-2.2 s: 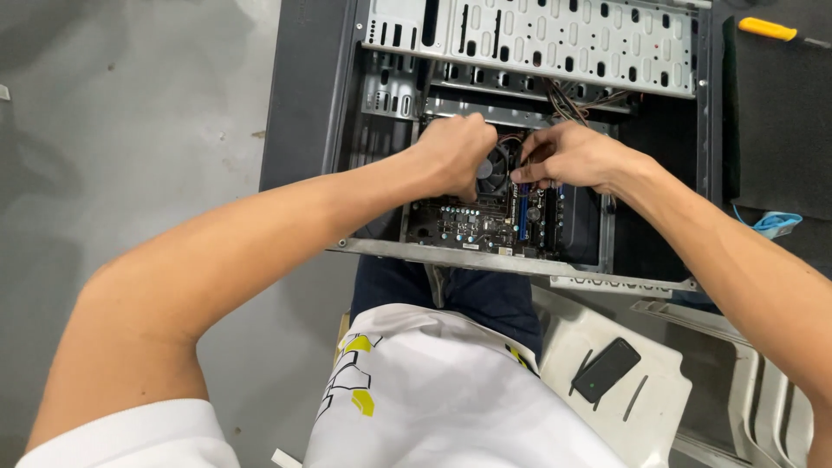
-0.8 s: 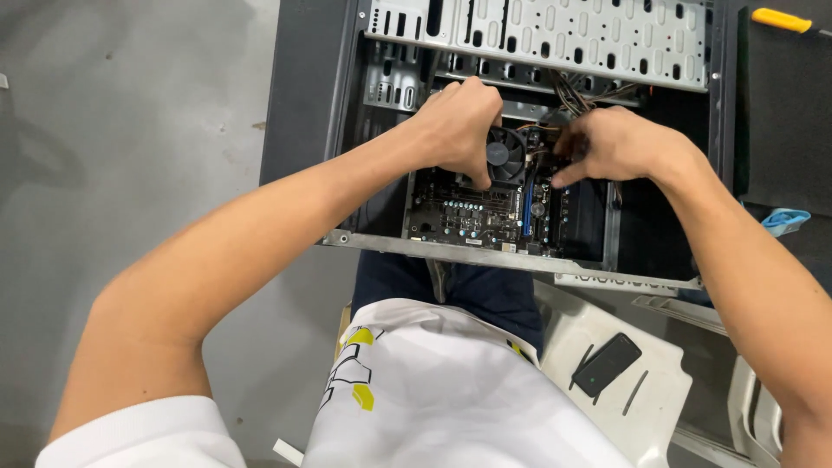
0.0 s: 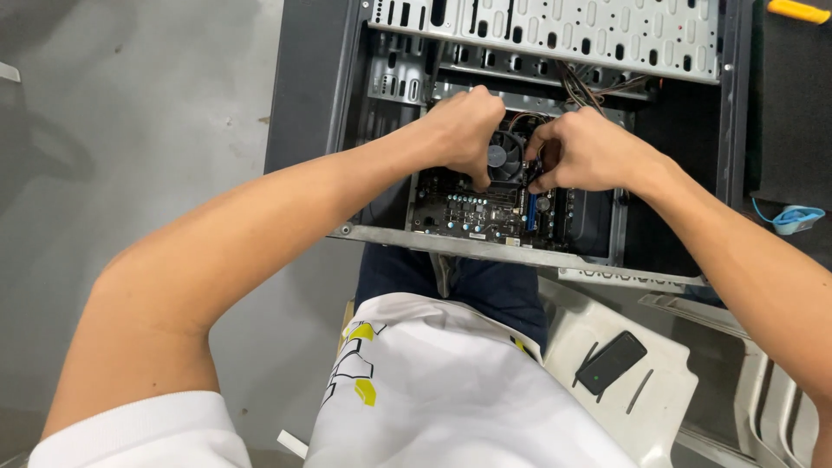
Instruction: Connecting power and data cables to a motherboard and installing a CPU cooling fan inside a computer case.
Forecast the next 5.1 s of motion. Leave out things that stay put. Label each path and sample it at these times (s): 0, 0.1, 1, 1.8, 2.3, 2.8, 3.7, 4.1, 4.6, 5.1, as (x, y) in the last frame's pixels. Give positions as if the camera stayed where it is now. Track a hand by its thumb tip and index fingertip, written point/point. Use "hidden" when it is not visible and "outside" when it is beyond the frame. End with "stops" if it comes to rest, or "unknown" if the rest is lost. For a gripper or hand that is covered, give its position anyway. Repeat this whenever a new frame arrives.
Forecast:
left hand: (485, 200)/(480, 133) (480, 200)/(479, 131) (479, 203)/(473, 146) (441, 165)/(432, 109) (449, 128)/(426, 101) (464, 144)/(439, 100) (515, 163)/(480, 115) (513, 165)/(471, 116) (451, 141)/(468, 98) (450, 138)/(456, 95)
right hand: (533, 195)/(532, 165) (531, 196)/(534, 165) (519, 187)/(522, 169) (539, 187)/(521, 167) (524, 173)/(523, 151) (534, 175)/(530, 155) (517, 167)/(520, 165) (522, 164)/(521, 164) (525, 155)/(525, 167) (548, 163)/(536, 142)

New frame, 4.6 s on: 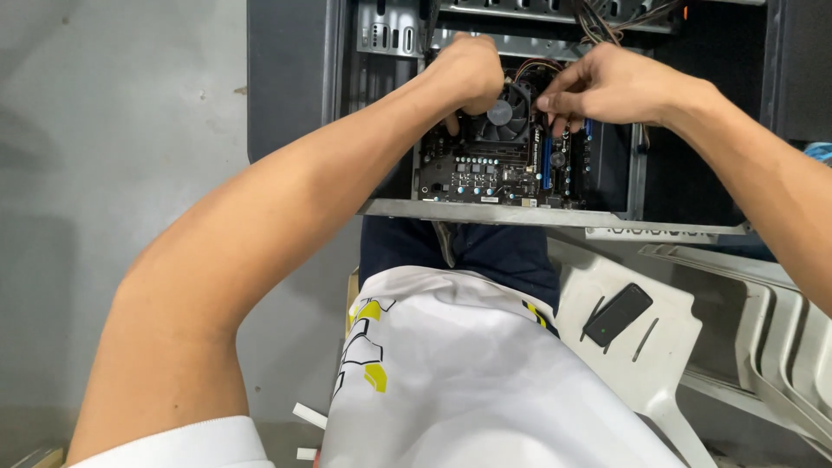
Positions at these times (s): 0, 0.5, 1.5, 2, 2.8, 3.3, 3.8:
left hand: (456, 98)/(470, 47) (455, 94)/(456, 44) (465, 94)/(462, 60) (467, 94)/(456, 45) (471, 94)/(459, 72) (446, 67)/(463, 65) (548, 122)/(538, 81)
right hand: (541, 107)/(540, 121) (564, 114)/(549, 92) (545, 129)/(538, 105) (542, 147)/(540, 104) (542, 128)/(534, 103) (552, 130)/(550, 119) (550, 128)/(564, 127)

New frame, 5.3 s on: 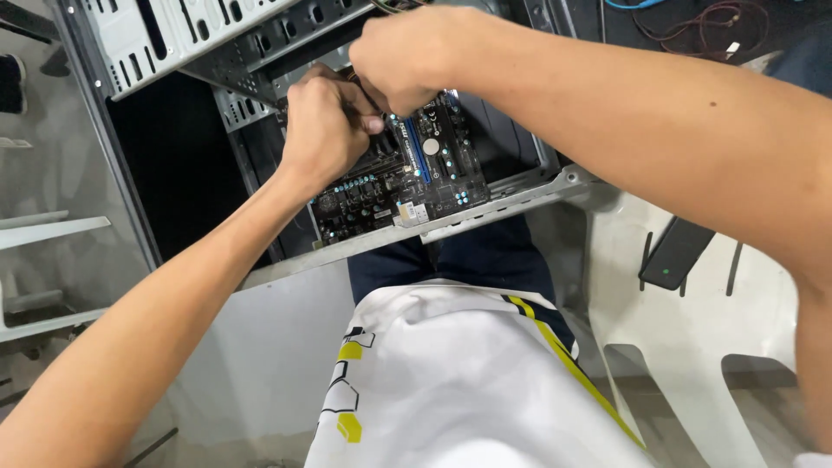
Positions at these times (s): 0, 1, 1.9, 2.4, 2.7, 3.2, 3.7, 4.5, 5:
black CPU cooling fan: (356, 130) (365, 135) (348, 138) (333, 134) (313, 127) (337, 128) (354, 131) (342, 135) (343, 134)
left hand: (370, 120)/(375, 122) (362, 105)/(376, 88) (335, 208)/(325, 109) (325, 195)/(325, 120) (307, 191)/(302, 136) (340, 181)/(327, 109) (343, 136)/(338, 91) (350, 178)/(335, 116) (358, 179)/(337, 111)
right hand: (395, 92)/(403, 94) (400, 134)/(407, 131) (390, 137)/(385, 116) (361, 136)/(362, 128) (357, 127)/(356, 124) (359, 142)/(359, 123) (374, 129)/(368, 126) (369, 131)/(366, 131) (367, 133)/(359, 132)

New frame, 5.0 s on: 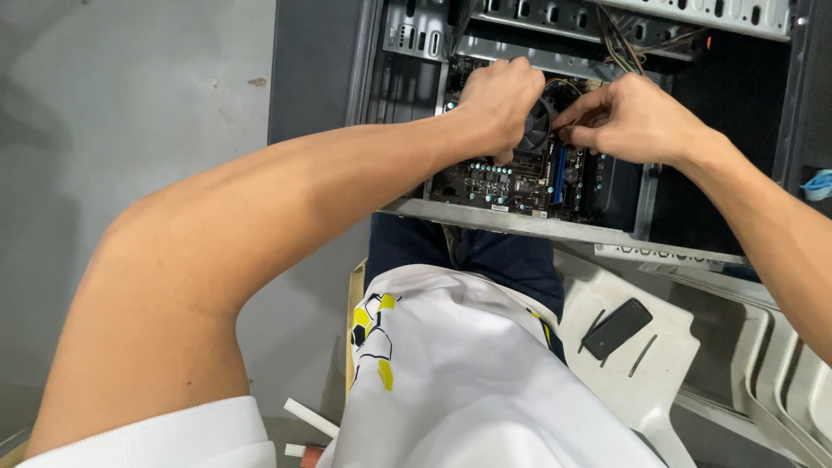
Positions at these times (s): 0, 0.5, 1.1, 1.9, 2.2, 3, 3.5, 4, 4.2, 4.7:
multicolored fan cable with white connector: (563, 81) (563, 81) (563, 81) (563, 81) (563, 81) (563, 81) (556, 86) (568, 90) (583, 78) (621, 77)
left hand: (503, 167)/(519, 99) (500, 119)/(472, 105) (487, 130)/(470, 129) (474, 108)/(459, 88) (474, 102)/(464, 76) (468, 113)/(471, 76) (469, 115)/(481, 91) (477, 97)/(487, 74) (486, 84)/(494, 64) (557, 79)/(574, 86)
right hand: (572, 138)/(554, 131) (567, 139)/(555, 132) (557, 143)/(553, 136) (561, 151)/(551, 131) (551, 183)/(553, 131) (558, 127)/(562, 126) (550, 103)/(561, 137) (550, 102)/(576, 123) (572, 108)/(587, 112) (626, 92)/(611, 81)

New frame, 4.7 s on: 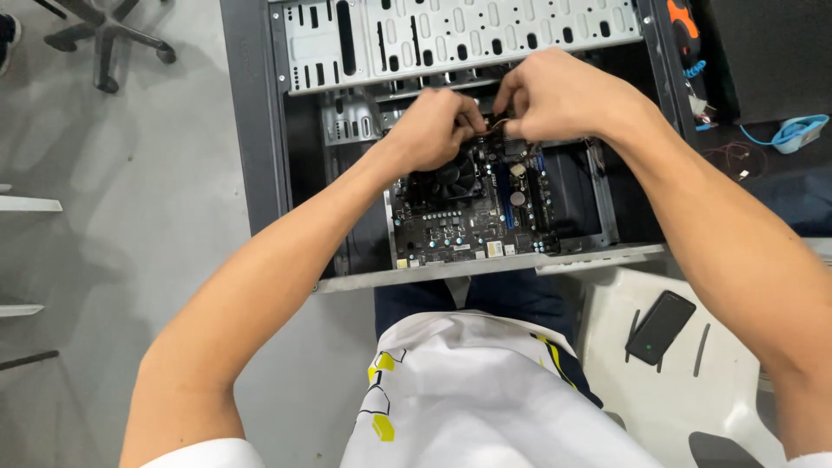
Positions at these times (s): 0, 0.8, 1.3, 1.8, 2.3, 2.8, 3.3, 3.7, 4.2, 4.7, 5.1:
multicolored fan cable with white connector: (498, 124) (497, 123) (508, 109) (484, 89) (489, 99) (484, 81) (489, 74) (495, 114) (485, 140) (474, 164) (465, 170)
left hand: (463, 132)/(481, 133) (452, 128)/(466, 147) (503, 153)/(486, 170) (487, 135)/(482, 151) (491, 164)/(471, 147) (485, 141)/(485, 128) (485, 130)/(487, 127) (466, 148)/(485, 108) (456, 127)/(467, 122) (461, 163)/(491, 107) (467, 157)/(484, 144)
right hand: (516, 129)/(506, 122) (530, 124)/(515, 124) (514, 124)/(502, 111) (480, 122)/(515, 138) (500, 136)/(493, 129) (491, 134)/(487, 122) (493, 129)/(493, 122) (514, 144)/(503, 126) (505, 178)/(507, 174) (502, 209)/(494, 207) (497, 214)/(486, 218)

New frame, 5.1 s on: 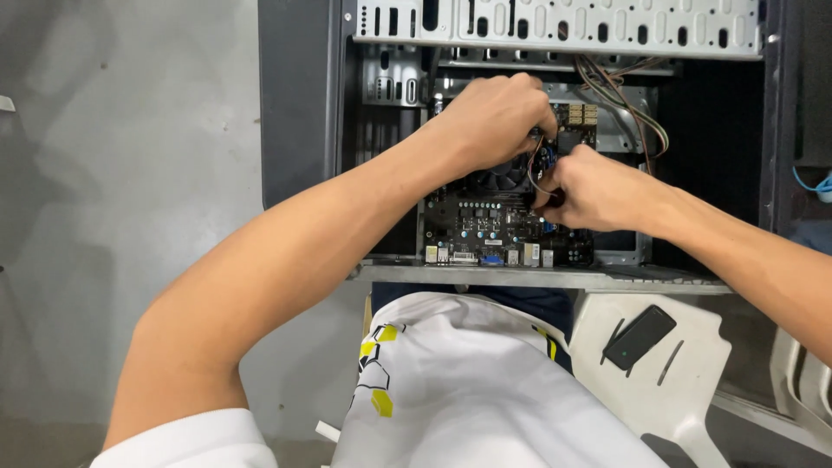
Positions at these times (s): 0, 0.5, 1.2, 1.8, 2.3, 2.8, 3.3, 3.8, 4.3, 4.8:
multicolored fan cable with white connector: (533, 161) (525, 161) (527, 156) (553, 134) (554, 123) (553, 118) (552, 116) (544, 106) stops
left hand: (531, 146)/(552, 134) (517, 125)/(547, 126) (514, 123)/(545, 122) (502, 105)/(507, 109) (510, 103)/(511, 96) (502, 98)/(507, 99) (502, 101)/(506, 103) (502, 97)/(505, 101) stops
right hand: (549, 213)/(535, 214) (545, 201)/(534, 207) (561, 194)/(540, 204) (608, 130)/(577, 133) (572, 133)/(580, 131) (571, 114)/(542, 109) (576, 114)/(551, 103) (576, 111)/(563, 104) (571, 115)/(579, 120) (577, 108)/(545, 98)

